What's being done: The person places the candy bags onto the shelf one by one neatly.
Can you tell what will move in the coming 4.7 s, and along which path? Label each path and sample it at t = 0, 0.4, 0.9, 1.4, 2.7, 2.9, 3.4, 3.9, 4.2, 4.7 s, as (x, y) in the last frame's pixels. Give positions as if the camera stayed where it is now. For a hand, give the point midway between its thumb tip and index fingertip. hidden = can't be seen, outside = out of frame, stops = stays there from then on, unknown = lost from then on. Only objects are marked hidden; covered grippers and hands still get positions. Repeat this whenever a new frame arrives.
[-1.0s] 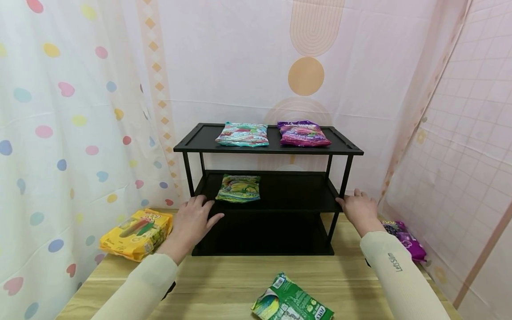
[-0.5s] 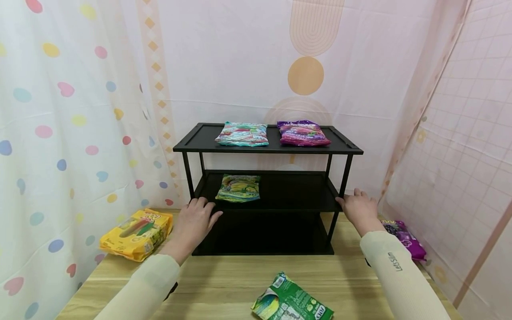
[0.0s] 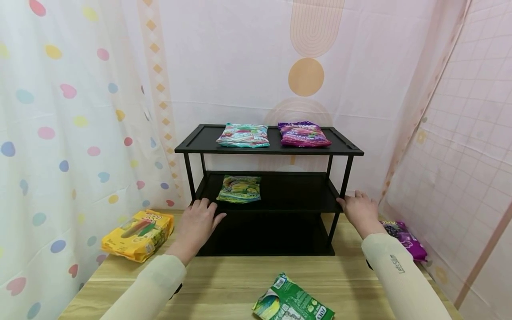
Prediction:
green Fox's candy bag: (292, 305) (292, 305) (292, 305) (292, 305) (292, 305) (292, 304) (292, 302) (293, 288) (295, 281) (293, 270)
right hand: (328, 200) (330, 197) (345, 214) unknown

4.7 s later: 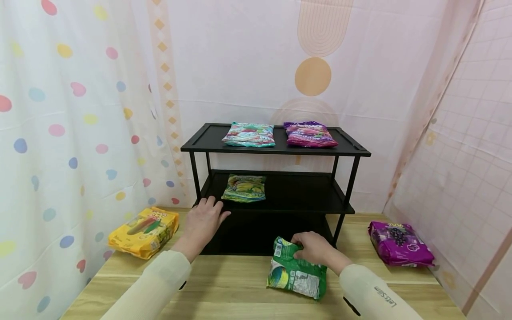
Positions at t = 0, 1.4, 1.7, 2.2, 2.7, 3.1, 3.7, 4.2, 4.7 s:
green Fox's candy bag: (298, 270) (289, 267) (286, 267) (287, 267) (294, 266) (303, 266) (311, 275) (325, 276) (331, 279)
right hand: (279, 252) (270, 255) (270, 256) (275, 258) (282, 260) (296, 264) (310, 274) (321, 272) (334, 262)

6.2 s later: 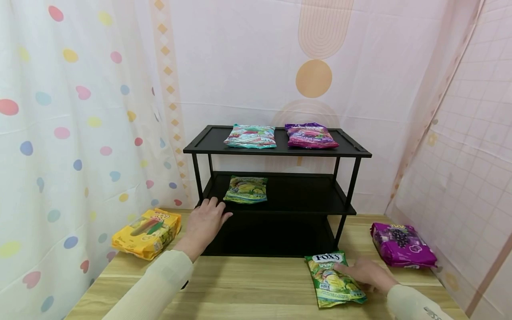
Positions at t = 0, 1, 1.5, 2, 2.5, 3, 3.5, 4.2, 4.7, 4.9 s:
green Fox's candy bag: (334, 280) (333, 280) (329, 277) (319, 266) (312, 256) (309, 249) (306, 235) (308, 222) (311, 214) (311, 211)
right hand: (330, 270) (327, 270) (324, 264) (315, 254) (311, 250) (309, 244) (308, 232) (309, 219) (312, 209) (313, 205)

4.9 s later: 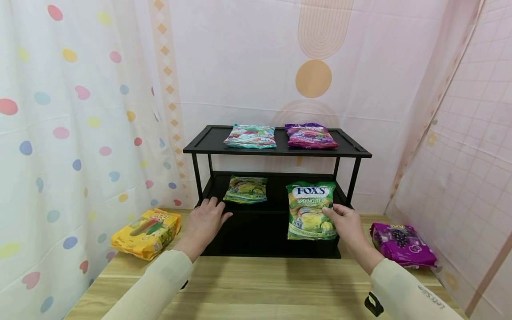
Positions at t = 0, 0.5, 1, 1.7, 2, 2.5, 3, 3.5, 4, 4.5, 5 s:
green Fox's candy bag: (311, 211) (311, 206) (308, 203) (305, 202) (305, 202) (306, 202) (306, 202) (308, 199) (307, 197) stops
right hand: (313, 205) (313, 199) (312, 195) (304, 192) (293, 201) (288, 214) (293, 212) (296, 211) (297, 212) (294, 213) (291, 213)

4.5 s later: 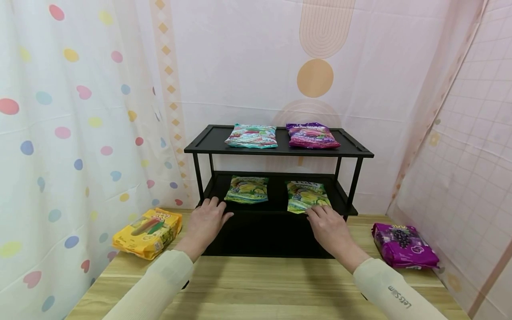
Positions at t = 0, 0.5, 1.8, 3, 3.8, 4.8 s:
right hand: (295, 213) (293, 214) (290, 213) (289, 212) (295, 221) (302, 238)

